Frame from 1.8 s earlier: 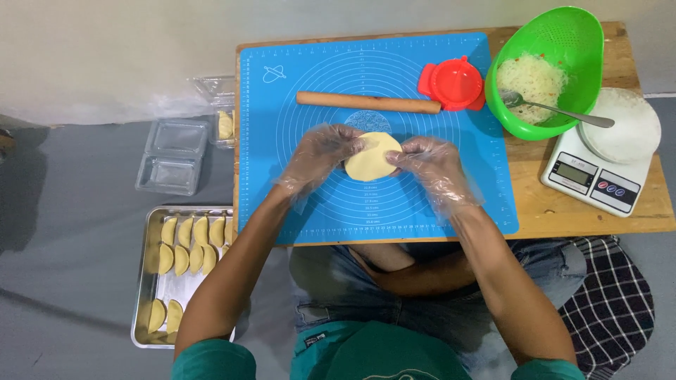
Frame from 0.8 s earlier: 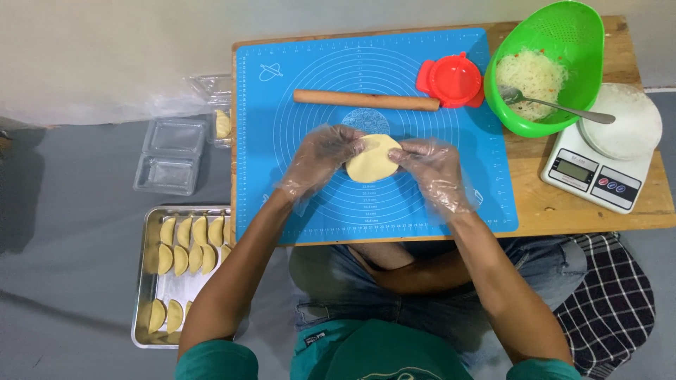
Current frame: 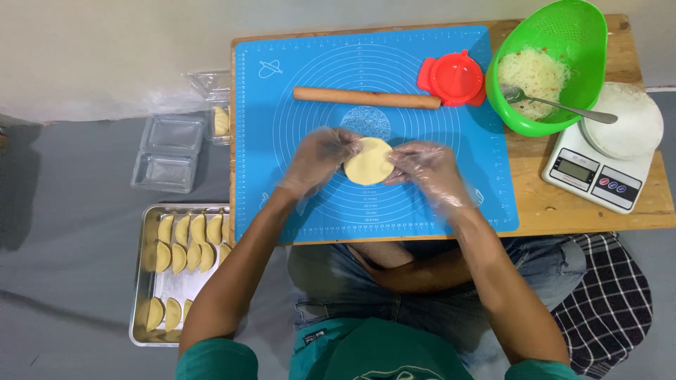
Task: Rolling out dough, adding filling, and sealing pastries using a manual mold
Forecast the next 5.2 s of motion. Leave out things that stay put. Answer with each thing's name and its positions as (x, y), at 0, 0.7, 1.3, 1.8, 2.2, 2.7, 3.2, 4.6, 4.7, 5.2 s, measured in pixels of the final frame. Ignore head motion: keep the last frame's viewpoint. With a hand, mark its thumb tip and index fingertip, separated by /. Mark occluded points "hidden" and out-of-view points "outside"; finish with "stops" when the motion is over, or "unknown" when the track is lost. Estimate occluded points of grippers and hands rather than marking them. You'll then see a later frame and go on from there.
round pale yellow dough: (369, 161) (371, 155) (371, 155) (371, 155) (371, 155) (371, 155) (371, 155) (383, 154) (381, 155) (375, 146)
wooden rolling pin: (367, 98) (367, 101) (370, 145) (366, 162) (368, 178) (372, 167) (372, 139) (374, 107) stops
left hand: (356, 146)/(358, 145) (351, 142)/(352, 131) (360, 124)/(340, 94) (363, 162)/(342, 127) (360, 191)/(347, 153) (357, 168)/(344, 138) (362, 115)/(338, 82) (370, 143)/(367, 132) (364, 149)/(361, 137) (345, 122)/(340, 113)
right hand: (391, 158)/(391, 153) (399, 103)/(400, 103) (398, 149)/(392, 134) (403, 161)/(408, 171) (405, 185)/(395, 183) (396, 173)/(391, 157) (379, 117)/(391, 85) (388, 140)/(394, 138) (394, 140)/(395, 140) (402, 112)/(408, 87)

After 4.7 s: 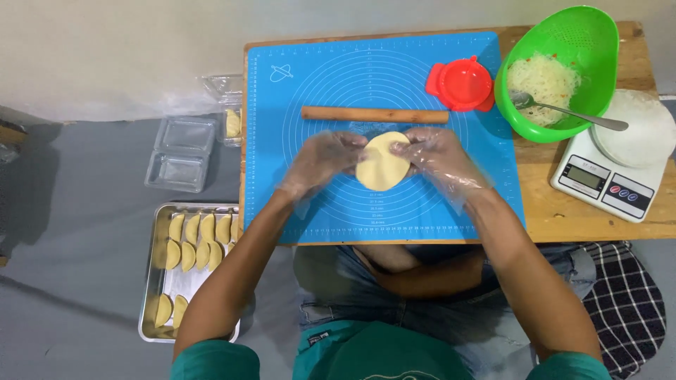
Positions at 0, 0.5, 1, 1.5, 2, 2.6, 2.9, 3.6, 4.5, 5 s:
wooden rolling pin: (376, 115) (376, 113) (367, 156) (372, 142) (378, 153) (380, 180) (381, 186) (380, 131) (360, 119) (350, 113)
left hand: (367, 156)/(364, 144) (348, 129)/(344, 120) (344, 172)/(333, 166) (370, 112)/(345, 84) (369, 144)/(351, 108) (373, 191)/(360, 151) (369, 197)/(357, 163) (374, 103)/(346, 69) (361, 140)/(338, 134) (365, 149)/(359, 147)
right hand: (396, 147)/(398, 147) (405, 119)/(411, 95) (406, 155)/(393, 136) (373, 110)/(383, 79) (389, 145)/(378, 111) (394, 193)/(389, 153) (401, 193)/(401, 177) (388, 101)/(393, 67) (375, 101)/(390, 106) (377, 143)/(376, 145)

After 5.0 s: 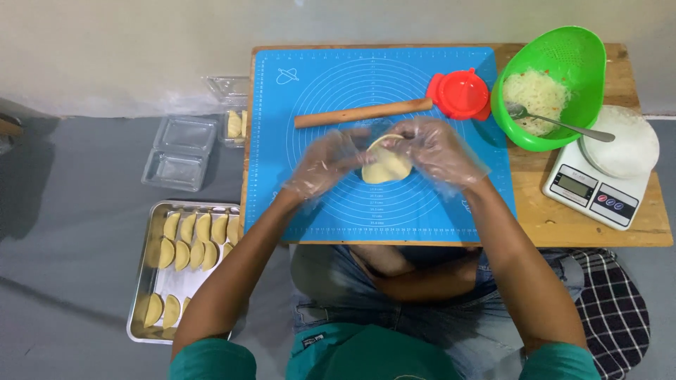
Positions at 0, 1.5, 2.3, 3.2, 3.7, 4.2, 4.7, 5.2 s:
round pale yellow dough: (387, 159) (380, 147) (380, 147) (380, 147) (380, 147) (380, 147) (380, 147) (386, 146)
wooden rolling pin: (363, 113) (385, 148) (379, 175) (383, 140) (386, 116) (379, 105) (386, 98) (387, 95)
left hand: (377, 147)/(369, 146) (374, 128)/(364, 95) (365, 180)/(366, 148) (375, 116)/(364, 82) (371, 80)/(379, 71) (368, 42)/(365, 50) (375, 125)/(368, 122) (376, 146)/(371, 143)
right hand: (387, 144)/(386, 146) (410, 167)/(402, 138) (404, 208)/(391, 183) (395, 123)/(411, 91) (402, 82)/(403, 64) (399, 45)/(410, 58) (405, 98)/(401, 96) (397, 125)/(396, 124)

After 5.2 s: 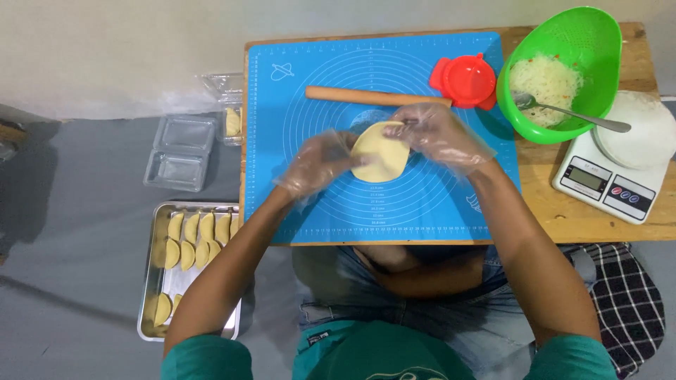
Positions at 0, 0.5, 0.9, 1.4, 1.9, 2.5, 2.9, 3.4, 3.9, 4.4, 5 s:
wooden rolling pin: (378, 98) (376, 100) (375, 131) (383, 136) (392, 170) (390, 184) (385, 159) (376, 134) (363, 103) (359, 105) (359, 111)
left hand: (369, 154)/(364, 149) (345, 108)/(345, 117) (358, 94)/(355, 81) (366, 126)/(351, 94) (382, 198)/(375, 152) (371, 212)/(375, 180) (379, 171)/(350, 135) (369, 108)/(337, 78) (341, 60)/(339, 47) (366, 117)/(344, 124) (383, 144)/(389, 129)
right hand: (390, 130)/(389, 129) (399, 102)/(403, 92) (397, 137)/(383, 122) (392, 120)/(390, 93) (414, 175)/(400, 142) (421, 186)/(411, 169) (395, 164)/(401, 120) (378, 99)/(380, 72) unknown

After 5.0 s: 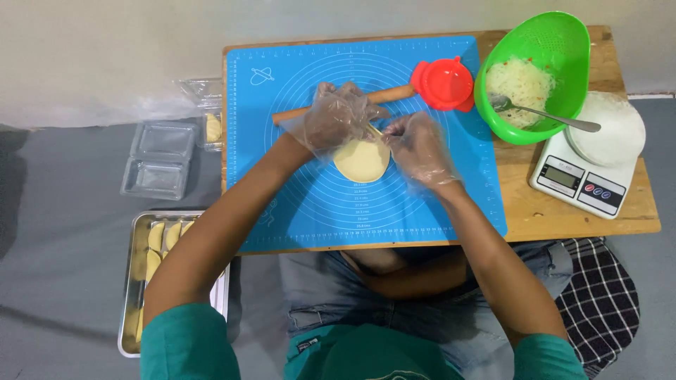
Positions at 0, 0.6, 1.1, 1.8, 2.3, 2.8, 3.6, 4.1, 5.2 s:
round pale yellow dough: (362, 154) (364, 140) (367, 140) (367, 140) (367, 140) (367, 140) (367, 140) (367, 140) (367, 156)
wooden rolling pin: (344, 106) (344, 106) (351, 97) (363, 139) (361, 119) (358, 108) (374, 157) (376, 184) (375, 198)
left hand: (373, 136)/(378, 122) (367, 125)/(359, 119) (335, 102)/(332, 89) (355, 143)/(344, 120) (357, 85)/(328, 59) (338, 75)/(344, 58) (362, 151)/(346, 118) (370, 198)/(354, 158) (391, 147)/(385, 133)
right hand: (391, 140)/(385, 136) (381, 141)/(384, 130) (388, 100)/(381, 89) (388, 136)/(389, 125) (364, 80)/(366, 62) (365, 79)/(369, 66) (374, 159)/(377, 122) (384, 212)/(383, 166) (392, 216)/(375, 189)

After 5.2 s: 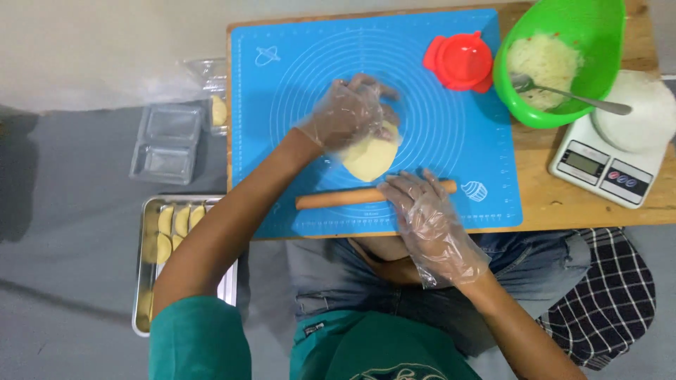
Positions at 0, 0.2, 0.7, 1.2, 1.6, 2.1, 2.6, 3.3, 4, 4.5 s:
wooden rolling pin: (376, 194) (376, 194) (376, 194) (376, 194) (376, 194) (375, 141) (375, 148) (376, 176) (375, 138) (368, 106)
left hand: (395, 141)/(389, 126) (393, 139)/(390, 130) (383, 127)/(385, 138) (368, 112)/(367, 106) (341, 106)/(347, 99) (370, 90)/(356, 76) (365, 115)/(344, 70) (368, 171)/(353, 129) (361, 105)/(331, 68) (343, 65)/(349, 53)
right hand: (396, 214)/(378, 186) (393, 201)/(389, 174) (375, 181)/(376, 151) (394, 125)/(392, 125) (391, 182)/(402, 150) (395, 147)/(393, 135) (412, 162)/(397, 141) (405, 188)/(402, 170) (386, 117)/(400, 78) (377, 75)/(382, 56)

